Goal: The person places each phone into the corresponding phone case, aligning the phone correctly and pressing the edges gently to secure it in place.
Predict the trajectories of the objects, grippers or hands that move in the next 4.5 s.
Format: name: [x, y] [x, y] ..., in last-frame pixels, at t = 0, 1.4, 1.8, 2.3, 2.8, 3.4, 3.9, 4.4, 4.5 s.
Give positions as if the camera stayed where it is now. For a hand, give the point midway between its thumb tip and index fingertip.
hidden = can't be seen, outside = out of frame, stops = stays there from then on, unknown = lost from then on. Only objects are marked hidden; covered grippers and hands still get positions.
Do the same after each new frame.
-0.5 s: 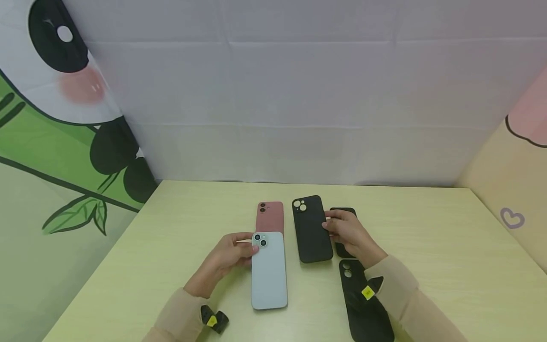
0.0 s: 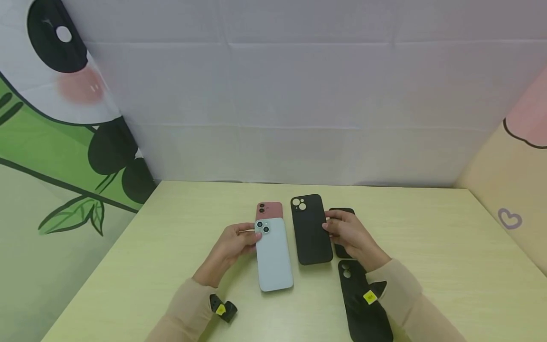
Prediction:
black case with diagonal lens holes: [311, 229] [301, 247] [298, 252] [296, 255] [294, 257] [292, 258] [295, 254] [299, 246] [299, 246]
left hand: [254, 230] [262, 223] [263, 226] [262, 229] [261, 228] [265, 231] [268, 227] [273, 221] [273, 220]
right hand: [315, 217] [304, 235] [302, 241] [301, 244] [299, 246] [296, 249] [299, 243] [303, 237] [304, 237]

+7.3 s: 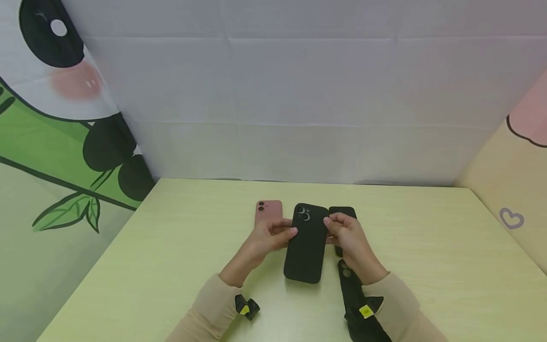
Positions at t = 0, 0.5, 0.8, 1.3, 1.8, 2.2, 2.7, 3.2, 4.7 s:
light blue phone: [303, 214] [323, 198] [323, 197] [323, 199] [328, 202] [331, 199] [325, 209] [324, 210] [332, 210]
black case with diagonal lens holes: [306, 243] [315, 225] [312, 221] [309, 222] [308, 223] [312, 219] [302, 225] [301, 226] [311, 224]
left hand: [288, 227] [287, 235] [280, 226] [273, 226] [272, 224] [276, 217] [264, 222] [262, 221] [274, 215]
right hand: [315, 221] [330, 212] [329, 213] [324, 213] [324, 210] [328, 208] [318, 215] [316, 215] [324, 200]

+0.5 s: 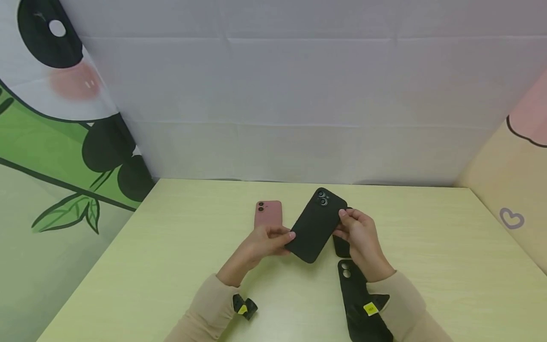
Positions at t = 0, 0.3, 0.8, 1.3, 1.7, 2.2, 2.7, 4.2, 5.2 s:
light blue phone: [323, 199] [323, 197] [323, 200] [328, 203] [331, 199] [325, 210] [324, 211] [332, 210] [335, 214]
black case with diagonal lens holes: [315, 225] [312, 222] [309, 223] [308, 223] [312, 219] [302, 226] [301, 227] [311, 225] [314, 227]
left hand: [287, 236] [280, 226] [273, 226] [272, 224] [275, 218] [263, 223] [262, 222] [274, 215] [275, 217]
right hand: [329, 212] [329, 214] [324, 213] [324, 211] [328, 208] [318, 216] [316, 216] [324, 200] [325, 202]

